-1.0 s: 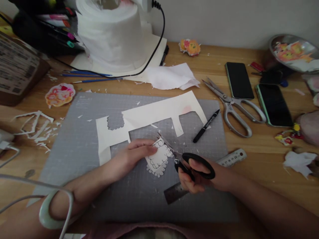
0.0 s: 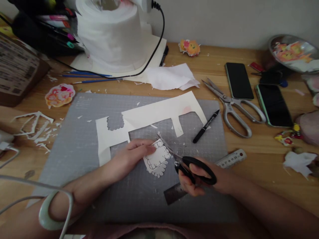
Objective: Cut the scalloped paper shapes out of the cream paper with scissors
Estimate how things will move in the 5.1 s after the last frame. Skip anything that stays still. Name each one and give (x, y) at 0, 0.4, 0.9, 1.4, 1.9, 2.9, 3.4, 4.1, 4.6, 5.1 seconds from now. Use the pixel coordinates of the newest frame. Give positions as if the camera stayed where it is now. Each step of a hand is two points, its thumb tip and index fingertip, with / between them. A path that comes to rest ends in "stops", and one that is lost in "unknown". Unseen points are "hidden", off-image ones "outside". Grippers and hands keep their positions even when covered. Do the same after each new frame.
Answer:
black-handled scissors: (182, 162) (181, 161) (181, 159) (182, 159) (186, 155) (183, 159) (182, 160) (184, 164) stops
small cream paper piece with drawn scalloped border: (157, 153) (157, 153) (153, 147) (163, 150) (154, 142) (156, 149) (152, 144) (149, 145) stops
left hand: (156, 148)/(159, 152) (157, 147)/(160, 150) (159, 139)/(153, 153) (167, 153)/(165, 159) (157, 141)/(160, 148) (158, 145)/(160, 161) (155, 132)/(157, 148) (160, 147)/(153, 164) stops
right hand: (190, 163)/(189, 186) (186, 162)/(188, 184) (186, 161)/(188, 180) (187, 162)/(187, 180) (195, 152)/(192, 180) (193, 159)/(188, 182) (188, 160)/(187, 183) (189, 165)/(191, 187) (189, 167)/(192, 187) (187, 167)/(190, 188)

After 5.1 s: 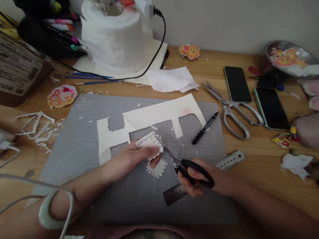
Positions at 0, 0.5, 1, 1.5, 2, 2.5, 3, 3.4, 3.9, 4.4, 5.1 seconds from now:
small cream paper piece with drawn scalloped border: (150, 145) (149, 145) (151, 144) (151, 145) (151, 146) (152, 155) (151, 151) (150, 151) (152, 147) (155, 150) (152, 151)
left hand: (161, 146)/(152, 164) (160, 145)/(153, 164) (161, 144)/(157, 163) (161, 145)/(157, 163) (162, 150)/(153, 166) (162, 162)/(148, 176) (158, 155)/(146, 174) (157, 154)/(145, 175) (157, 146)/(150, 167) (162, 153)/(156, 170) (157, 157)/(147, 174)
right hand: (187, 168)/(189, 188) (186, 167)/(189, 188) (185, 162)/(185, 184) (184, 166)/(185, 184) (186, 166)/(186, 185) (190, 176)/(195, 191) (189, 176)/(194, 190) (185, 175)/(192, 189) (185, 168)/(188, 186) (186, 164)/(186, 184) (187, 171)/(191, 189)

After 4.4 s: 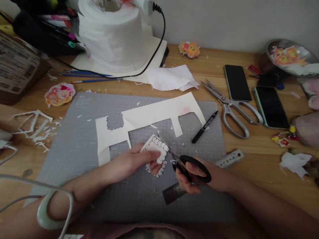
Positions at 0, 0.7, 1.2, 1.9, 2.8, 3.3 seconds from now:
left hand: (161, 152)/(155, 169) (157, 156)/(146, 173) (158, 159)/(147, 174) (157, 149)/(147, 167) (160, 153)/(149, 165) (160, 151)/(150, 164)
right hand: (186, 162)/(186, 183) (187, 169)/(191, 188) (185, 169)/(190, 187) (185, 167)/(190, 185) (186, 163)/(187, 183) (184, 163)/(187, 183)

